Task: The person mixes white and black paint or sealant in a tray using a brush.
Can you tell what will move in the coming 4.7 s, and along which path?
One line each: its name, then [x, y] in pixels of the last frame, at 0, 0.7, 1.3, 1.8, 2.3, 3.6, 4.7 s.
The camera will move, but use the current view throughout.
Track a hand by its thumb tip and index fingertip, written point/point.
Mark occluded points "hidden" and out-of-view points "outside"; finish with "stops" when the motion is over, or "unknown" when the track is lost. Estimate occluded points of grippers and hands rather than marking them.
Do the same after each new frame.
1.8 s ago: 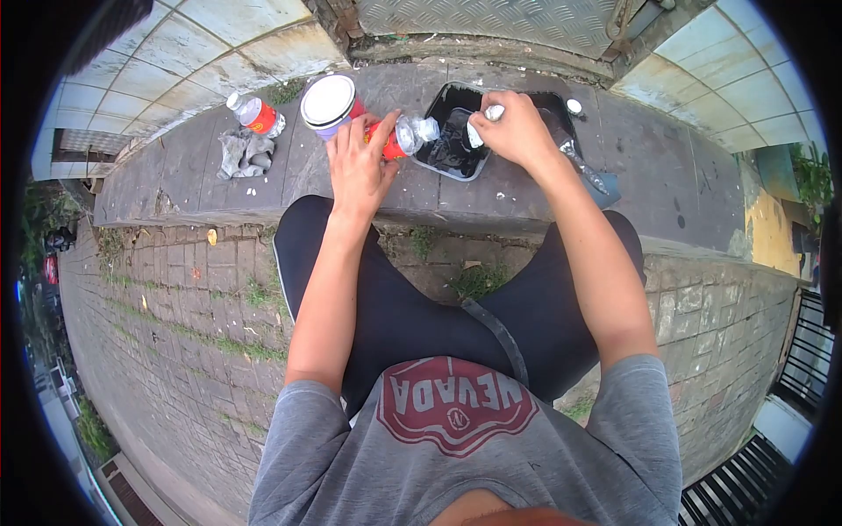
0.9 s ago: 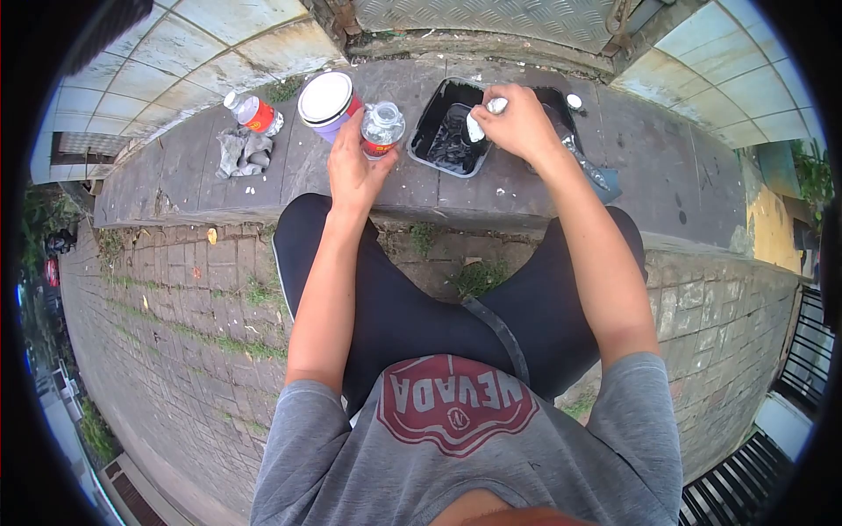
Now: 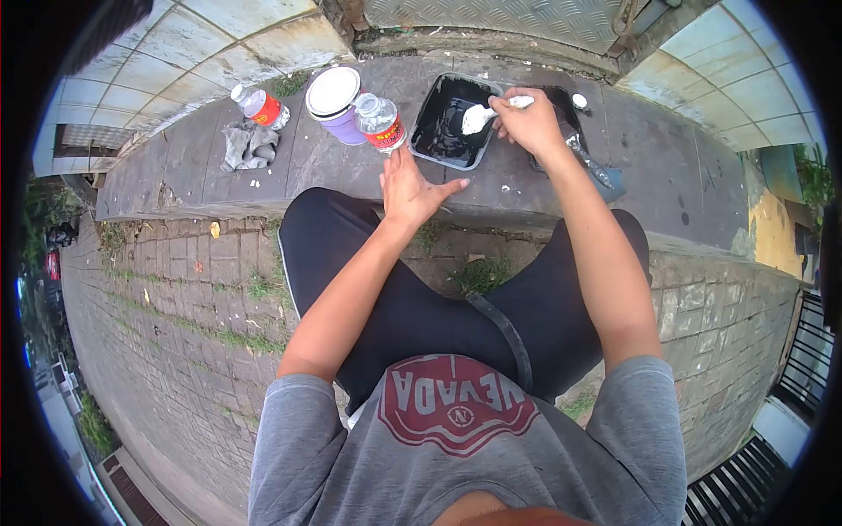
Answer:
plastic tray of black paint: [454, 122] [454, 118] [465, 109] stops
white paint-covered brush: [491, 113] [491, 109] [471, 132] [463, 124] [462, 117] [463, 119] [480, 116]
left hand: [460, 182]/[413, 137] [476, 162]/[427, 123] [477, 156]/[430, 115] [476, 151]/[430, 116] [478, 153]/[430, 114] [480, 157]/[430, 117] [476, 163]/[430, 117]
right hand: [489, 100]/[494, 109] [487, 99]/[493, 107] [468, 144]/[479, 139] [466, 142]/[472, 136] [463, 133]/[470, 128] [472, 138]/[469, 131] [476, 117]/[477, 117]

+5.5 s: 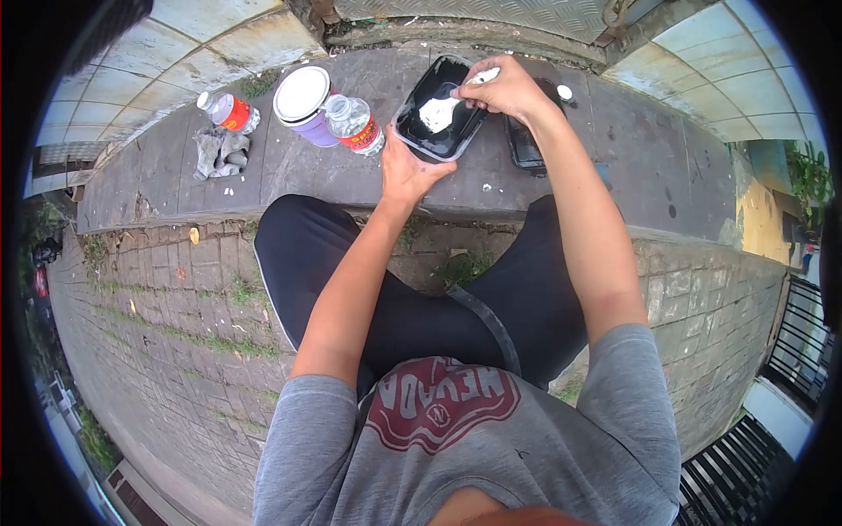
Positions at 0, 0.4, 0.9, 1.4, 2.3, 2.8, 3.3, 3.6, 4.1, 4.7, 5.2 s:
white paint-covered brush: [454, 99] [454, 114] [452, 107] [449, 133] [451, 131] [468, 102] [453, 110] [462, 122] [448, 115] [457, 98] [465, 114]
right hand: [450, 94]/[461, 88] [451, 116]/[458, 100] [455, 121]/[452, 95] [454, 139]/[458, 122] [448, 138]/[455, 124] [464, 105]/[469, 86] [448, 111]/[454, 103] [457, 116]/[470, 113] [442, 99]/[460, 112] [450, 80]/[464, 87] [451, 108]/[471, 116]

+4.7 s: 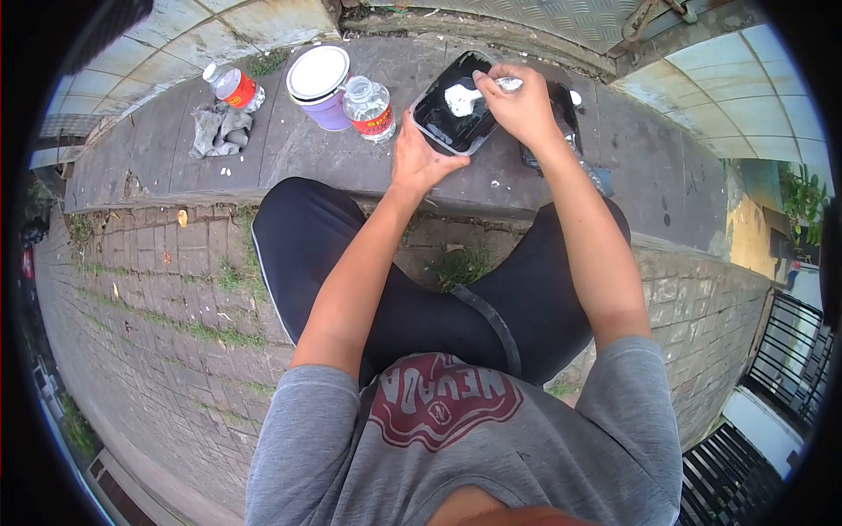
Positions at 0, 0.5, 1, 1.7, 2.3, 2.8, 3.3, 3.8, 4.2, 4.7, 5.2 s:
white paint-covered brush: [478, 93] [488, 109] [482, 98] [483, 107] [497, 100] [494, 109] [480, 110] [483, 99] [505, 82] [505, 87] [492, 107]
right hand: [474, 75]/[485, 83] [475, 102]/[492, 112] [473, 101]/[483, 92] [479, 111]/[483, 103] [494, 98]/[501, 95] [487, 98]/[492, 102] [479, 90]/[483, 104] [481, 82]/[483, 91] [501, 63]/[508, 70] [504, 70]/[509, 71] [493, 85]/[495, 101]

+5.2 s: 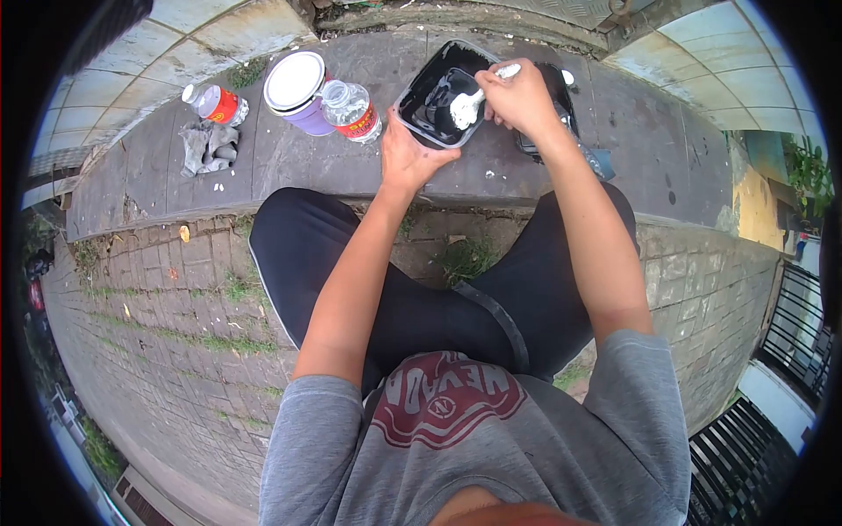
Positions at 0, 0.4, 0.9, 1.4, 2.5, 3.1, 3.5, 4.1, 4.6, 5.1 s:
white paint-covered brush: [478, 96] [472, 75] [487, 69] [487, 83] [455, 111] [477, 93] [458, 108] [480, 82] [470, 100] [491, 79]
right hand: [476, 73]/[480, 90] [466, 60]/[470, 73] [478, 53]/[484, 63] [478, 65]/[487, 76] [443, 102]/[452, 106] [466, 93]/[473, 87] [449, 110]/[454, 107] [478, 88]/[481, 74] [459, 83]/[474, 89] [483, 64]/[489, 79]

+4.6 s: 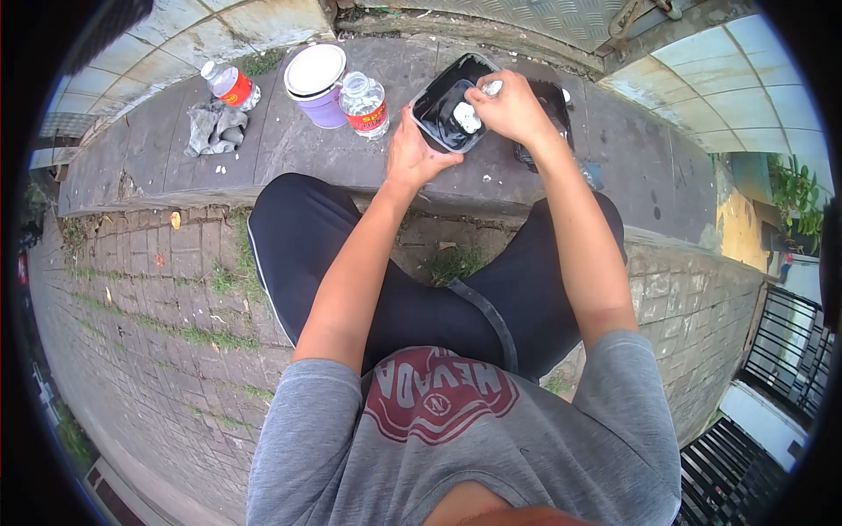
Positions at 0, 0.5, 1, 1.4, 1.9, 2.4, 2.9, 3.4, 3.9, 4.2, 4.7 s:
uncapped clear bottle with red label: [363, 107] [363, 107] [363, 107] [363, 107] [363, 107] [363, 107] [364, 104] [400, 111] [395, 110] [391, 113] [373, 99]
white paint-covered brush: [476, 105] [496, 89] [481, 110] [496, 92] [486, 110] [490, 100] [482, 96] [483, 97] [482, 99] [487, 97] [505, 92]
left hand: [459, 155]/[421, 100] [458, 152]/[422, 100] [462, 152]/[424, 101] [466, 151]/[423, 102] [469, 153]/[418, 106] [437, 174]/[406, 137] [395, 119]/[349, 103] [399, 140]/[378, 105] [384, 140]/[376, 99] [396, 139]/[370, 108] [408, 110]/[363, 99]
right hand: [468, 89]/[481, 96] [491, 74]/[494, 89] [473, 98]/[483, 110] [489, 84]/[500, 86] [479, 103]/[486, 105] [485, 97]/[488, 92] [475, 95]/[482, 93] [476, 99]/[482, 94] [476, 100]/[481, 95] [478, 99]/[483, 93] [500, 74]/[506, 94]

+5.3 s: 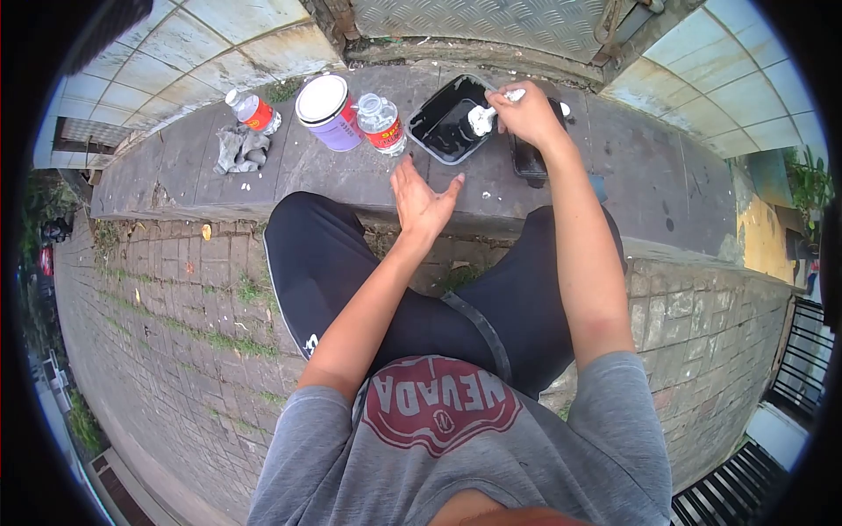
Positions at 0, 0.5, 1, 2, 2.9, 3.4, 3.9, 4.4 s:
plastic tray of black paint: [453, 120] [458, 127] [459, 127] hidden [455, 139] [459, 129] stops
white paint-covered brush: [492, 112] [473, 119] [491, 104] hidden [468, 134] [490, 99] [477, 130] [468, 125]
left hand: [459, 179]/[406, 154] [473, 173]/[426, 127] [472, 176]/[424, 128] unknown
right hand: [488, 95]/[496, 112] [466, 105]/[475, 119] [486, 92]/[494, 98] unknown

